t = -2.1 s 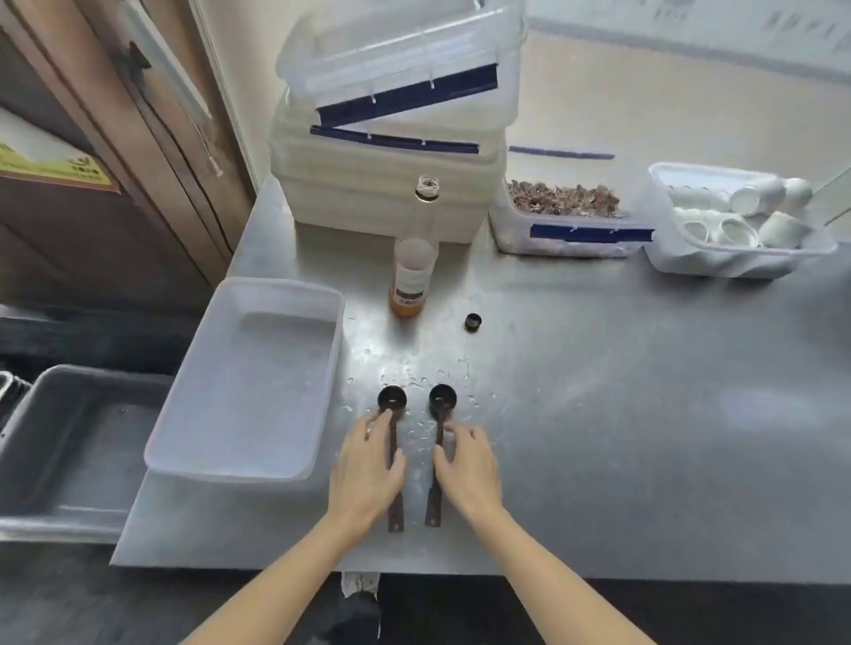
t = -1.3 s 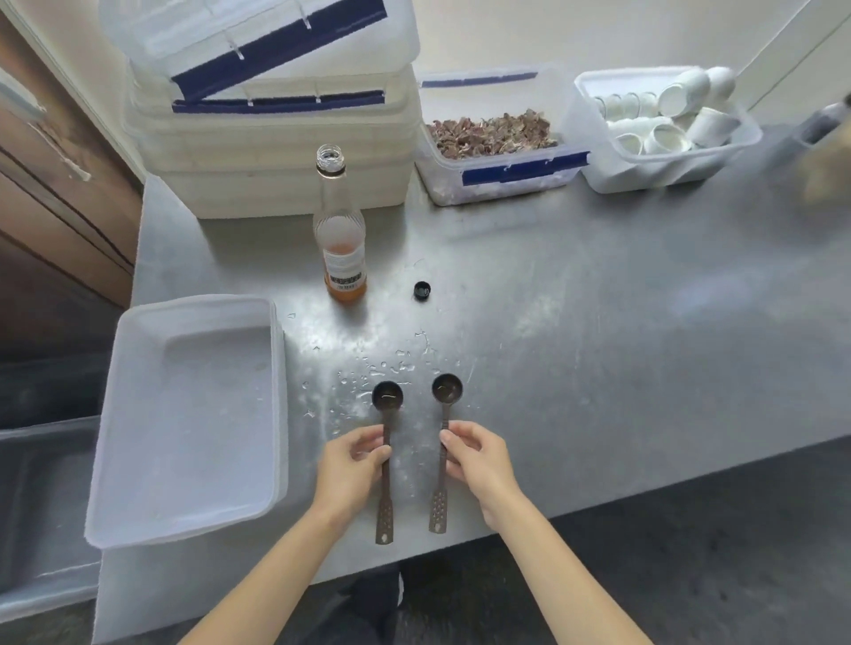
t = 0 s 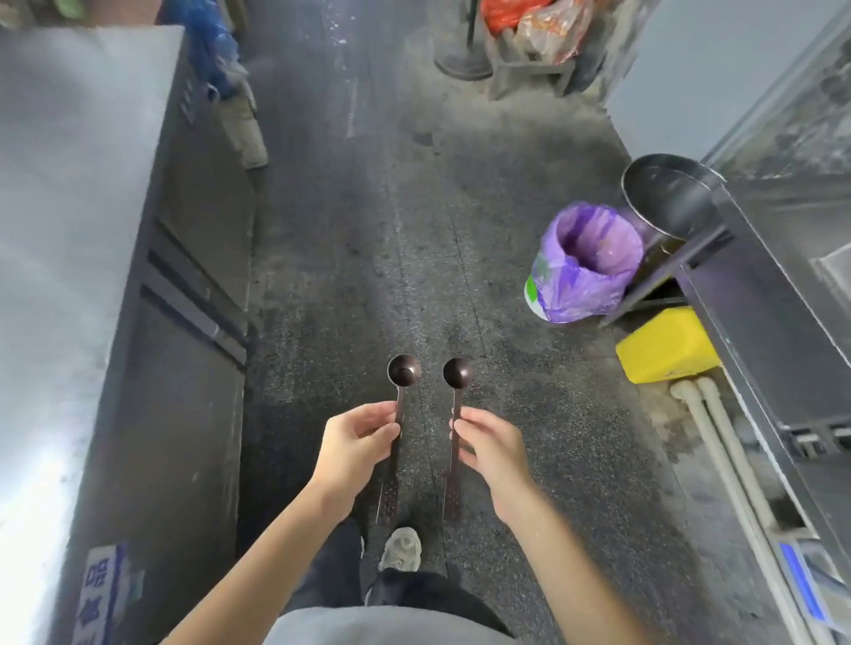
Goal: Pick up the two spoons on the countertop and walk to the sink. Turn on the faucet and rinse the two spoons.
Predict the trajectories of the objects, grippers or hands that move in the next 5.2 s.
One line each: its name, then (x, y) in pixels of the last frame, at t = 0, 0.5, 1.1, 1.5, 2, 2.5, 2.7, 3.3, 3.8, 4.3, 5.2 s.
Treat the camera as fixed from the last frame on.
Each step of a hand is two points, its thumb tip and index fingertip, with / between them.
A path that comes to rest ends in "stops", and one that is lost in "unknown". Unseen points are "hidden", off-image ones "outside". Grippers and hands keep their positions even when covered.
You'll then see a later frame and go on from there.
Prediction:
dark brown long-handled spoon: (396, 436) (609, 421) (839, 447) outside outside outside outside outside stops
dark brown long-handled spoon: (453, 439) (647, 454) outside outside outside outside outside outside outside stops
left hand: (394, 431)/(405, 412) (606, 416)/(624, 407) (840, 443)/outside outside outside outside outside outside outside outside outside
right hand: (456, 423)/(454, 413) (652, 445)/(652, 437) outside outside outside outside outside outside outside outside unknown

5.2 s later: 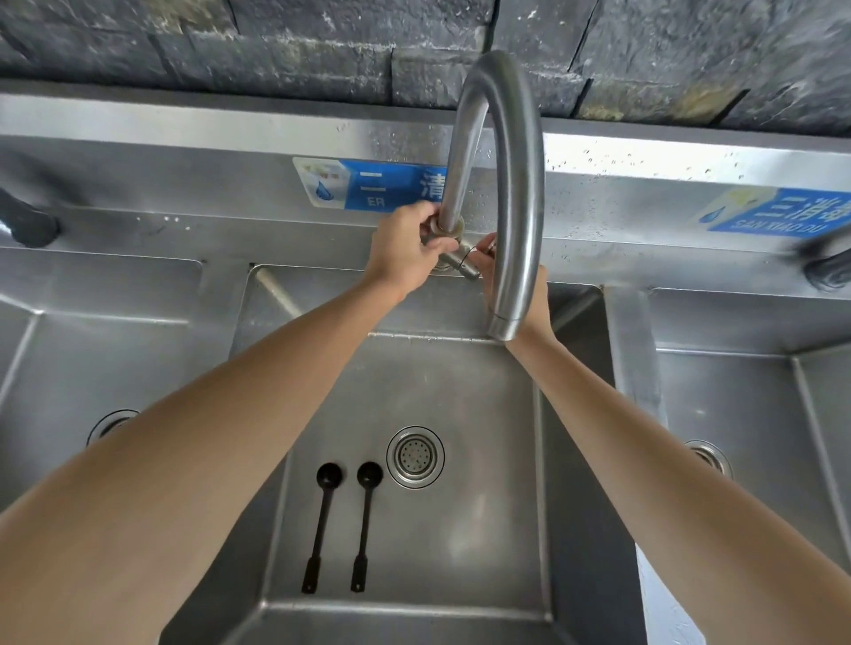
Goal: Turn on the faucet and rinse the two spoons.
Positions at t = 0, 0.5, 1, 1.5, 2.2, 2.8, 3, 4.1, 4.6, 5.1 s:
dark brown long-handled spoon: (366, 524) (366, 524) (366, 524) (366, 524) (366, 524) (372, 525) (381, 534) (409, 528) (391, 508) (375, 497)
left hand: (448, 243)/(448, 228) (442, 244)/(445, 230) (446, 244)/(444, 227) (431, 290)/(398, 242) (352, 517)/(350, 501) (374, 534)/(376, 525) (377, 555)/(386, 540) (361, 604)/(366, 587) (323, 565)/(324, 544) (303, 524)/(305, 501)

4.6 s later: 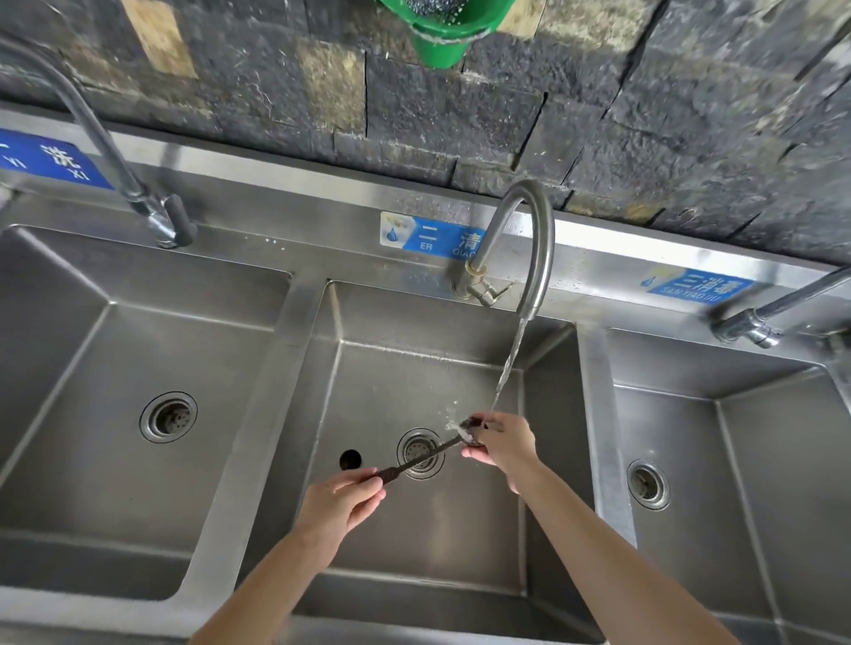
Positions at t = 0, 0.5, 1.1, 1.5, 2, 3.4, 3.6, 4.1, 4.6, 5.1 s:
dark brown long-handled spoon: (428, 453) (415, 447) (425, 437) (460, 420) (525, 403) (455, 414) (430, 420) (435, 460) (463, 511) (491, 529)
left hand: (381, 486)/(378, 476) (363, 462)/(361, 449) (372, 454)/(371, 443) (402, 438)/(400, 426) (462, 418)/(459, 408) (397, 429)/(396, 408) (372, 438)/(373, 414) (388, 482)/(393, 481) (427, 539)/(428, 537) (476, 576)/(477, 579)
right hand: (472, 438)/(468, 425) (478, 439)/(462, 433) (482, 437)/(466, 422) (516, 414)/(513, 396) (588, 397)/(578, 387) (519, 424)/(514, 404) (496, 426)/(491, 407) (503, 453)/(498, 440) (515, 484)/(507, 477) (511, 486)/(501, 480)

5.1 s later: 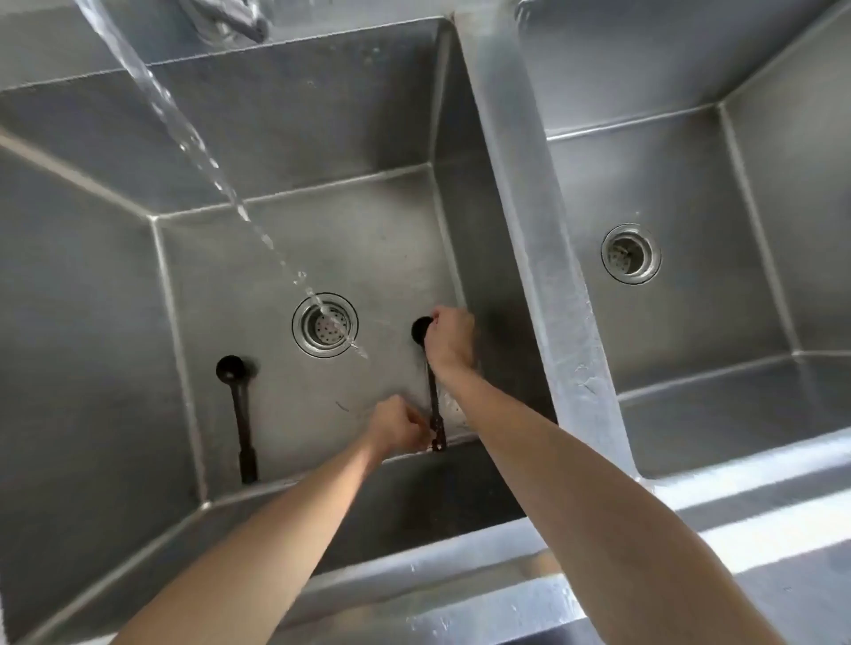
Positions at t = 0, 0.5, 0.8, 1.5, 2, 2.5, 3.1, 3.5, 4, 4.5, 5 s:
dark brown long-handled spoon: (241, 418) (241, 418) (241, 418) (241, 418) (252, 416) (288, 399) (307, 391) (287, 384) (258, 349) (310, 296) (397, 257)
left hand: (425, 440)/(424, 444) (437, 433)/(431, 435) (418, 434)/(414, 420) (236, 439)/(211, 422) (251, 428)/(248, 419) (275, 430)/(277, 421) (273, 456)/(281, 440) (232, 451)/(246, 428) (177, 408)/(187, 393) (228, 346)/(222, 327) (297, 293)/(302, 288)
right hand: (444, 325)/(433, 320) (450, 329)/(444, 320) (433, 331)/(434, 319) (266, 410)/(282, 392) (245, 403)/(256, 397) (287, 384)/(298, 374) (319, 353)/(337, 348) (337, 335)/(331, 311) (326, 317)/(319, 297) (401, 267)/(384, 237) (487, 214)/(483, 194)

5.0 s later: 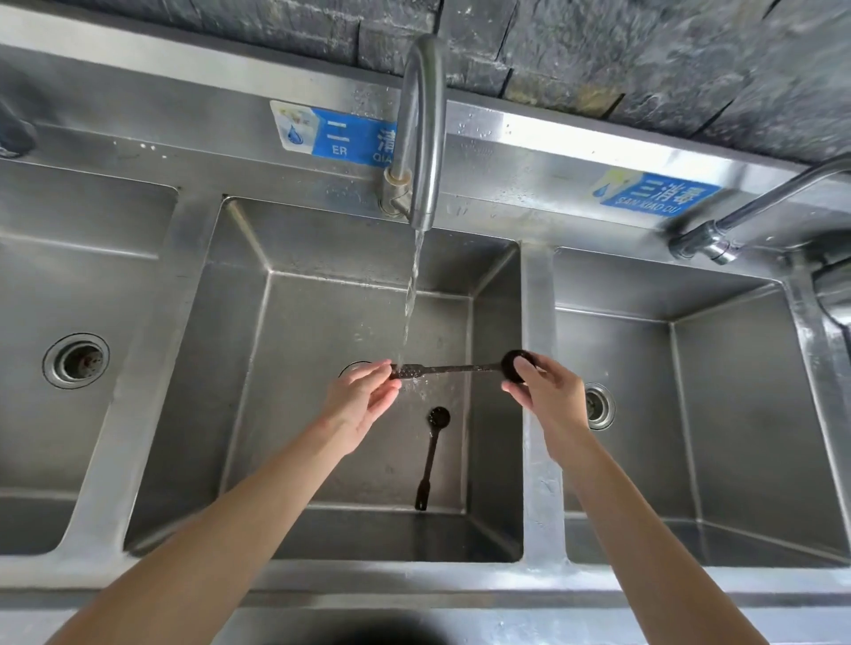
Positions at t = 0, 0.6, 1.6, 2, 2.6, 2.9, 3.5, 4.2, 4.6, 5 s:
dark brown long-handled spoon: (459, 368) (447, 366) (323, 386) (334, 391) (352, 402) (375, 414) (396, 433) (367, 454) stops
left hand: (391, 369)/(390, 366) (386, 371)/(382, 353) (260, 398)/(262, 388) (274, 398)/(276, 398) (301, 435)/(307, 424) (330, 449)/(342, 445) (364, 470)/(369, 465) (352, 492)/(360, 483) stops
right hand: (518, 364)/(519, 353) (508, 387)/(507, 357) (395, 389)/(390, 367) (401, 379)/(396, 385) (409, 389)/(406, 383) (427, 381)/(428, 383) (441, 396)/(437, 385) (425, 445)/(423, 460) (423, 469)/(425, 471) (414, 463)/(419, 467)

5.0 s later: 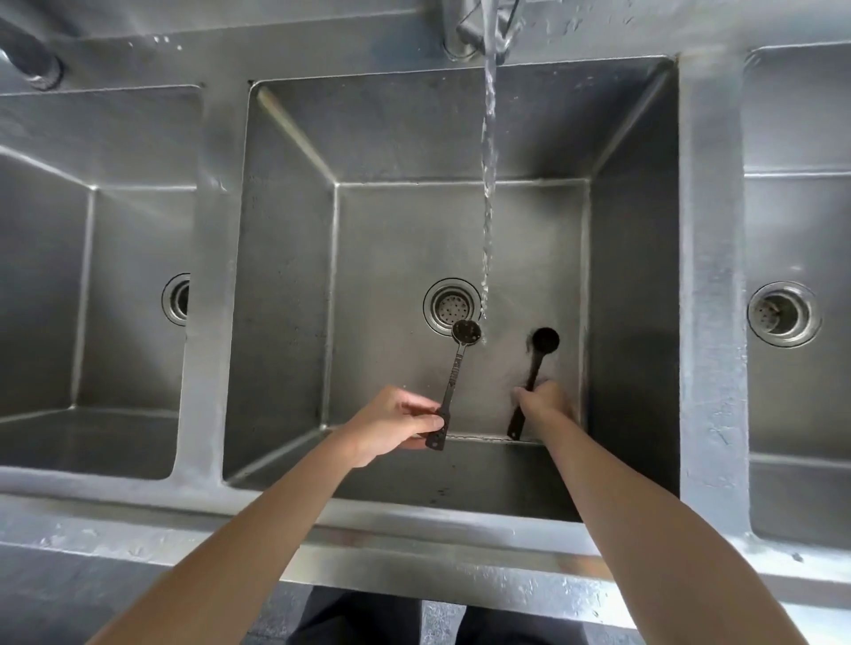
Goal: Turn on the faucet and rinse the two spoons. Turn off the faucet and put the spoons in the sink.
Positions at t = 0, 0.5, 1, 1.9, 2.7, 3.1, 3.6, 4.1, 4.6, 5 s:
dark brown long-handled spoon: (451, 384) (447, 386) (434, 368) (398, 376) (396, 397) (435, 415) (719, 392) outside (714, 339) (691, 346)
dark brown long-handled spoon: (531, 383) (523, 375) (506, 376) (490, 363) (534, 388) (576, 422) outside outside (735, 353) (711, 356)
left hand: (440, 424)/(450, 414) (438, 429)/(447, 418) (438, 422)/(437, 403) (393, 438)/(399, 416) (378, 448)/(380, 449) (403, 474)/(416, 476) (683, 476)/(698, 446) (849, 398)/outside (713, 383)/(706, 370) (678, 388)/(683, 377)
right hand: (519, 392)/(525, 396) (517, 387)/(519, 399) (514, 391)/(514, 409) (480, 377)/(490, 360) (529, 404)/(528, 384) (570, 423)/(582, 405) outside outside (734, 371)/(730, 365) (712, 373)/(713, 370)

